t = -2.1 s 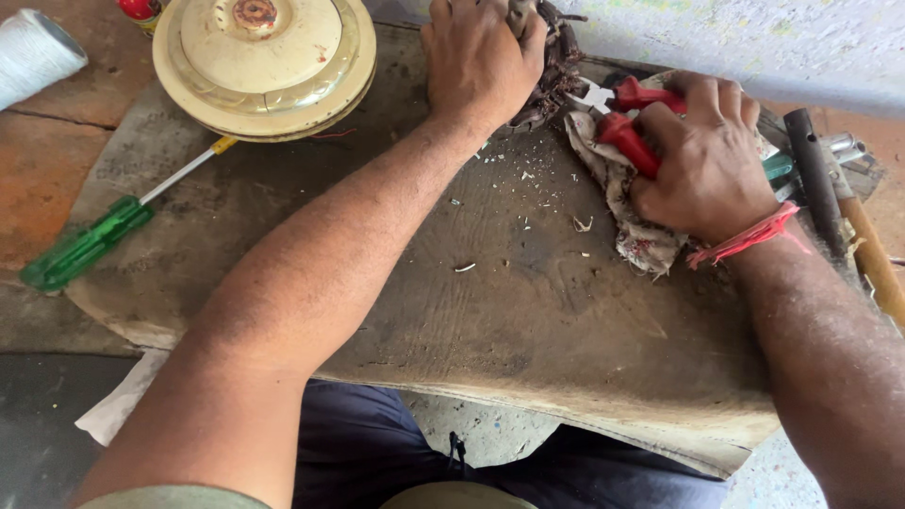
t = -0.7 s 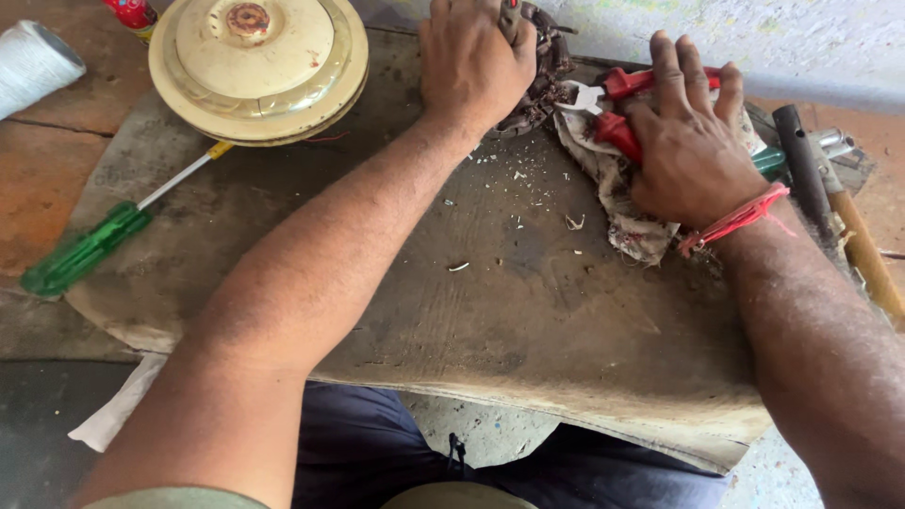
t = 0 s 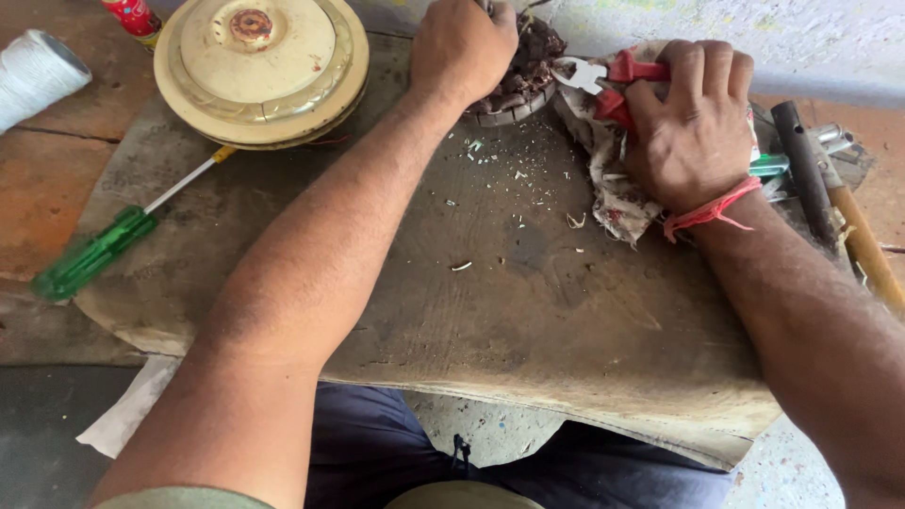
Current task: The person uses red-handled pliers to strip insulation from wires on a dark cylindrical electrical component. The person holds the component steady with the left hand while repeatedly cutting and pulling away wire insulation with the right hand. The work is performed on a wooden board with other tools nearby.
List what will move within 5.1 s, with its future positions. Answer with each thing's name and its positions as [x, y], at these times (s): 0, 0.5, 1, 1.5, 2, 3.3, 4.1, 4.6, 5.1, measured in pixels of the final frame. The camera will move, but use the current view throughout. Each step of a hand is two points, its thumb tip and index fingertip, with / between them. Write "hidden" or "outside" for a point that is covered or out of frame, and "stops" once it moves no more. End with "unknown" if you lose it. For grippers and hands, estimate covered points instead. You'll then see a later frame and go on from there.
red-handled pliers: [617, 88] [615, 106] [611, 116] [606, 124] [675, 85] [701, 68] [621, 121] [616, 123] [612, 128]
dark fan motor stator with shaft and wires: [512, 65] [519, 74] [528, 81] [518, 77] [517, 78] [511, 76] [515, 42] [518, 31] [530, 29]
left hand: [504, 3]/[490, 32] [516, 19]/[497, 36] [533, 28]/[502, 23] [520, 25]/[500, 30] [520, 22]/[487, 32] [520, 54]/[499, 39] [528, 29]/outside [528, 23]/outside [545, 39]/outside
right hand: [641, 119]/[649, 102] [639, 168]/[633, 114] [638, 162]/[647, 126] [623, 171]/[623, 137] [668, 133]/[677, 85] [688, 128]/[679, 98] [638, 178]/[644, 158] [632, 183]/[636, 151] [613, 177]/[621, 162]

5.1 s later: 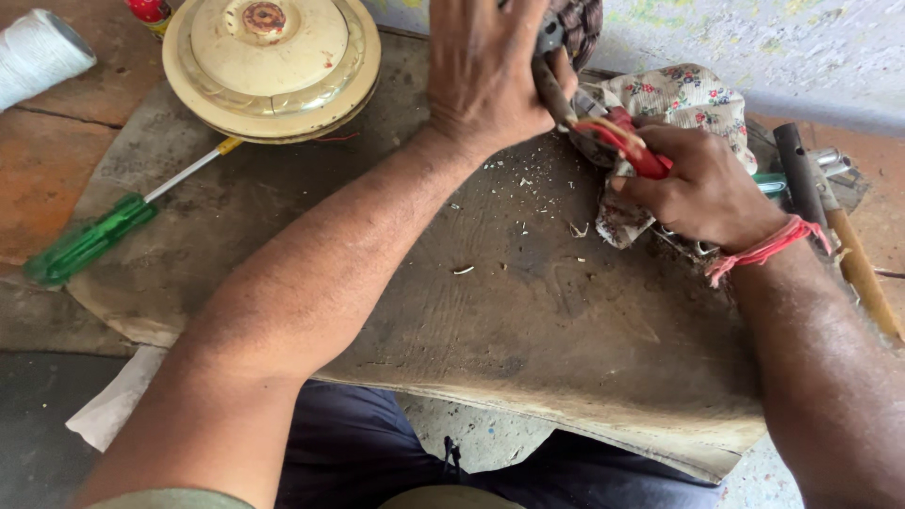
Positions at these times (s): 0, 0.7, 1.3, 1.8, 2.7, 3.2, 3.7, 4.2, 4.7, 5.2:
red-handled pliers: [625, 137] [615, 138] [612, 149] [604, 164] [611, 159] [620, 150] [625, 148] [625, 147] [611, 159] [605, 160]
dark fan motor stator with shaft and wires: [552, 34] [521, 54] [525, 57] [530, 59] [525, 54] [523, 51] [527, 53] [528, 55] [529, 61] [534, 55]
left hand: [565, 45]/outside [518, 43]/[497, 0] [529, 54]/outside [543, 66]/outside [518, 58]/outside [529, 54]/outside [537, 58]/outside [537, 58]/outside [535, 55]/outside [546, 65]/outside
right hand: [624, 186]/[632, 172] [600, 186]/[617, 134] [629, 196]/[621, 155] [611, 210]/[619, 192] [615, 216]/[619, 191] [618, 191]/[642, 157] [642, 193]/[651, 160] [643, 198]/[654, 154] [591, 204]/[621, 189] [580, 210]/[613, 169]

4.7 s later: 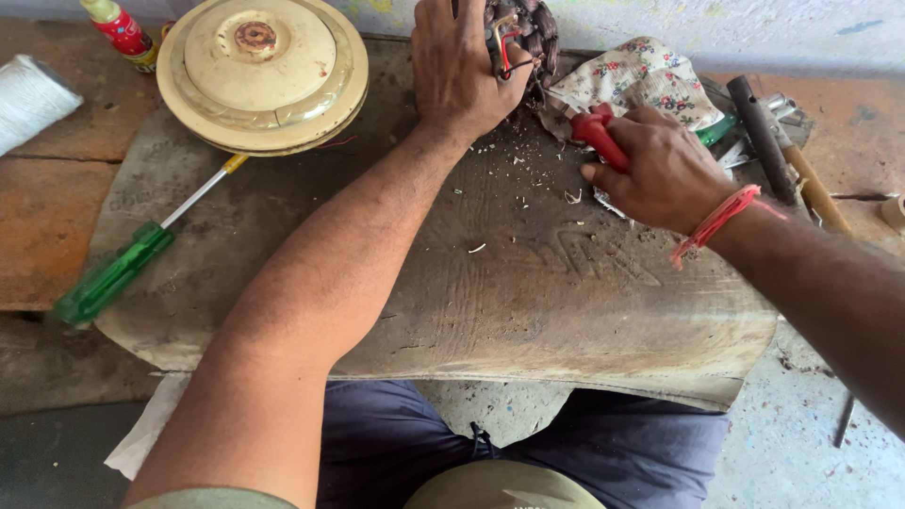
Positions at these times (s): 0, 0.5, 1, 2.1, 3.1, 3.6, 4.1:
red-handled pliers: [595, 129] [592, 130] [598, 126] [659, 124] [626, 65] [616, 52] [618, 81]
dark fan motor stator with shaft and wires: [511, 48] [515, 41] [515, 39] [510, 68] [510, 76] stops
left hand: [514, 42]/outside [526, 50]/outside [525, 45]/outside [510, 21]/[493, 33] [517, 33]/[488, 66] [519, 34]/[494, 63] [518, 37]/[495, 62]
right hand: [584, 173]/[608, 156] [577, 178]/[599, 137] [622, 169]/[620, 134] [648, 160]/[656, 150] [669, 68]/[648, 33] [661, 64]/[641, 12] [634, 105]/[651, 65]

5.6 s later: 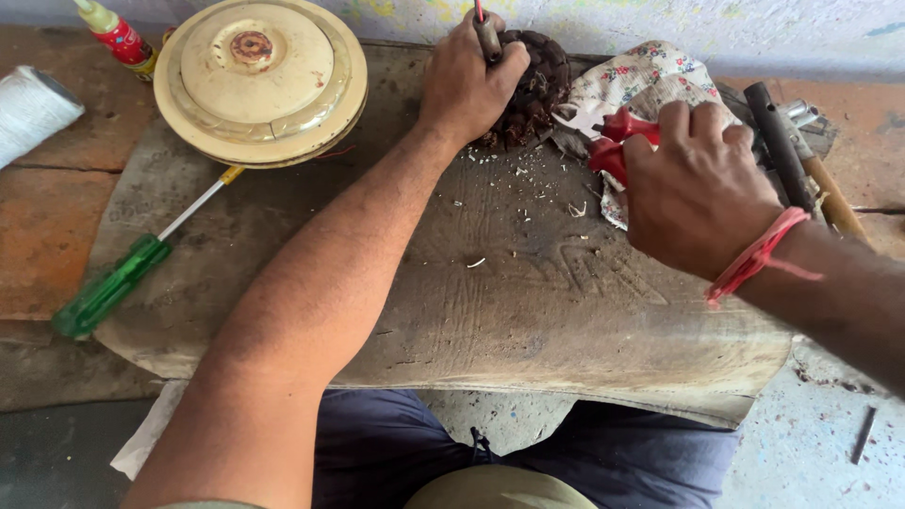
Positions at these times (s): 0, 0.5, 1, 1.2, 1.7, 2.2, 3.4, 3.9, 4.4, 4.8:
red-handled pliers: [611, 141] [604, 144] [623, 122] [667, 129] [693, 142] [664, 151] [614, 147] [623, 161] stops
left hand: [518, 49]/[500, 39] [512, 47]/[498, 48] [525, 48]/[501, 46] [530, 56]/[501, 32] [549, 77]/[513, 19] [549, 87]/outside [567, 103]/[518, 1] [539, 81]/[515, 0] [537, 77]/outside [540, 78]/outside
right hand: [634, 180]/[648, 149] [634, 185]/[647, 170] [659, 160]/[652, 124] [660, 178]/[668, 139] [653, 184]/[711, 142] [648, 191]/[664, 169] [610, 194]/[624, 167] [619, 206]/[635, 183] [613, 207]/[627, 173] [605, 201]/[630, 199]

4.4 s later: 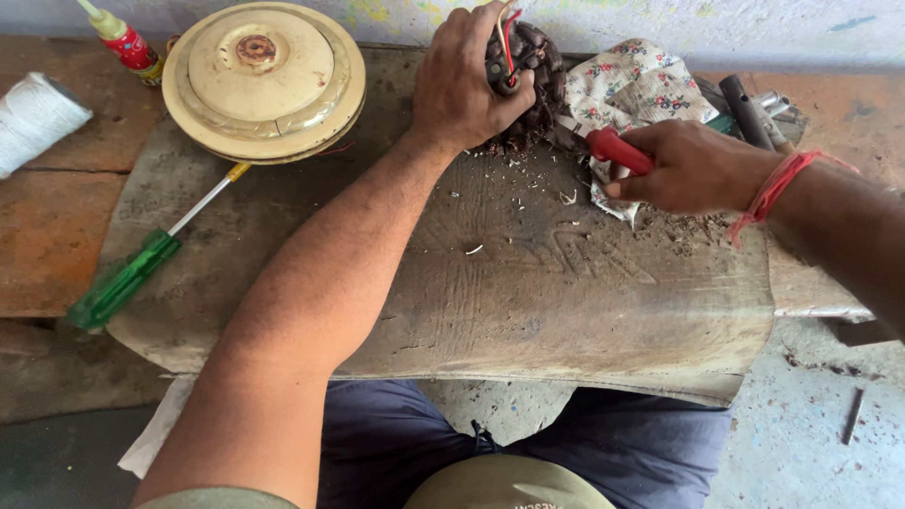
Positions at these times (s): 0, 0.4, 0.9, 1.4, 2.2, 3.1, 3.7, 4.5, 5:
red-handled pliers: [612, 146] [607, 149] [608, 146] [616, 146] [621, 137] [665, 121] [647, 116] [609, 68] [612, 73]
left hand: [526, 73]/[500, 0] [529, 74]/outside [532, 82]/outside [533, 86]/[510, 3] [532, 70]/outside [520, 69]/[497, 49] [516, 61]/[495, 36] [512, 62]/[489, 38] [519, 62]/[495, 30]
right hand: [602, 193]/[614, 162] [595, 188]/[619, 186] [615, 188]/[630, 172] [649, 182]/[648, 155] [651, 178]/[653, 137] [642, 179]/[674, 133] [644, 157]/[651, 141] [659, 67]/[644, 10] [651, 79]/[642, 30]

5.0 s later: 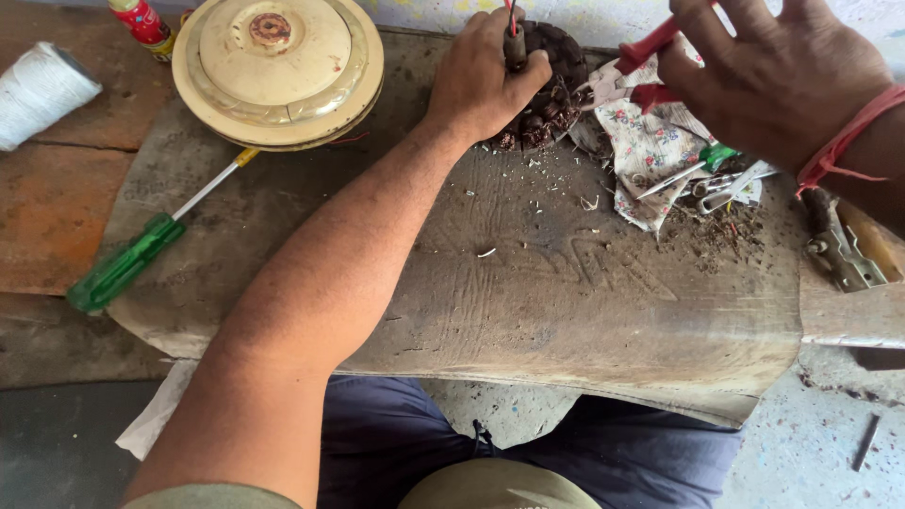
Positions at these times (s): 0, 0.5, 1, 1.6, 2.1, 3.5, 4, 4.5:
red-handled pliers: [643, 76] [646, 88] [646, 93] [652, 114] [682, 19] [657, 82] [625, 88] [616, 103]
dark fan motor stator with shaft and wires: [532, 83] [532, 84] [532, 85] [534, 86] [543, 87] [522, 19] [529, 9] hidden
left hand: [542, 57]/[520, 21] [540, 58]/[523, 21] [534, 55]/[522, 27] [540, 63]/[517, 26] [582, 70]/[542, 46] [559, 16]/outside [570, 21]/outside unknown
right hand: [686, 86]/[680, 30] [686, 109]/[664, 63] [692, 117]/[682, 83] [669, 154]/[669, 126] [679, 64]/[706, 59] [664, 118]/[658, 83] [642, 129]/[637, 89] [619, 144]/[627, 122]

